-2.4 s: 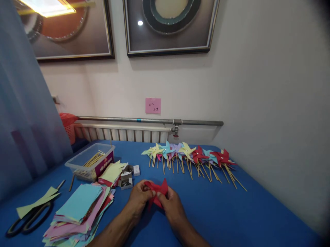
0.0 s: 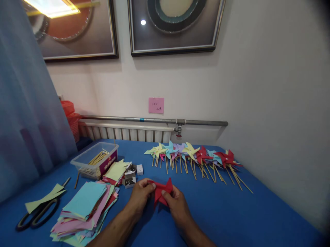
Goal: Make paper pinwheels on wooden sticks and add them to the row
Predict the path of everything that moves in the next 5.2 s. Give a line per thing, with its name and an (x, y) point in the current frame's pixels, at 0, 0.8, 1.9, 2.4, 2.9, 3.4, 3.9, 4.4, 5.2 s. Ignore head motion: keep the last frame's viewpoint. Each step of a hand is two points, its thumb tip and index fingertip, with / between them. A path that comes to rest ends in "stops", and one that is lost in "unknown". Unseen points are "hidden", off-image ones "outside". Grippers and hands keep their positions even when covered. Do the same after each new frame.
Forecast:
left hand: (159, 184)/(154, 188) (156, 178)/(152, 184) (153, 175)/(151, 183) (158, 184)/(155, 187) (164, 197)/(161, 197) (161, 196)/(157, 202) (163, 195)/(158, 201) (165, 190)/(159, 200) (163, 190)/(159, 191)
right hand: (160, 188)/(158, 186) (159, 187)/(158, 186) (160, 186)/(160, 184) (162, 187)/(161, 185) (166, 184)/(165, 184) (169, 182)/(169, 183) (170, 181)/(170, 183) (166, 183)/(166, 183) (159, 189)/(158, 187)

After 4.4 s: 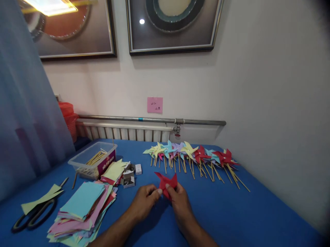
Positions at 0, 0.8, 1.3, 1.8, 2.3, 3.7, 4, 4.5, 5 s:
left hand: (163, 189)/(158, 199) (161, 189)/(157, 190) (159, 191)/(155, 188) (160, 190)/(158, 192) (160, 189)/(156, 194) (161, 195)/(159, 200) (161, 195)/(158, 200) (161, 195)/(158, 198) (155, 187)/(155, 189)
right hand: (165, 182)/(164, 182) (157, 188)/(156, 187) (156, 190)/(154, 189) (156, 189)/(156, 191) (156, 189)/(155, 190) (167, 178)/(170, 191) (169, 177)/(170, 190) (170, 177)/(168, 189) (156, 188)/(161, 195)

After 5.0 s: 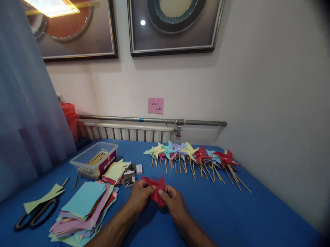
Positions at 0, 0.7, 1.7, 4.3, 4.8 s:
left hand: (156, 187)/(156, 189) (160, 190)/(159, 194) (162, 197)/(162, 199) (156, 182)/(154, 188) (154, 180)/(152, 186)
right hand: (157, 188)/(162, 195) (165, 181)/(165, 191) (167, 179)/(167, 189) (157, 188)/(156, 200) (159, 187)/(158, 199)

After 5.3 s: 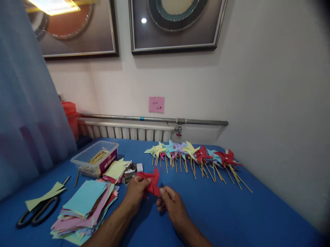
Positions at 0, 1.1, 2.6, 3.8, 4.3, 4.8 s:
left hand: (153, 178)/(151, 183) (153, 177)/(150, 184) (160, 185)/(157, 189) (162, 189)/(160, 192) (161, 190)/(159, 193) (162, 189)/(157, 194)
right hand: (160, 185)/(158, 197) (161, 183)/(162, 196) (163, 183)/(157, 192) (157, 188)/(155, 188) stops

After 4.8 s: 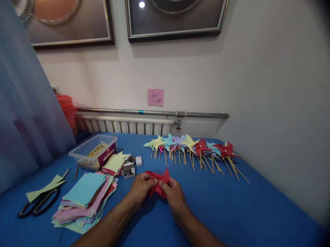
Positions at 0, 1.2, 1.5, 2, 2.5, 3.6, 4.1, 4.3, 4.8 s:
left hand: (160, 180)/(155, 185) (162, 178)/(156, 186) (156, 185)/(156, 190) (152, 185)/(154, 189) (153, 178)/(154, 185) (130, 167)/(131, 171) (129, 168)/(129, 171) (130, 170)/(131, 172) (130, 171)/(132, 174)
right hand: (157, 180)/(155, 178) (163, 175)/(164, 176) (165, 174)/(167, 175) (167, 172)/(170, 175) (168, 171)/(170, 175) (167, 173)/(170, 176) (166, 173)/(168, 176) stops

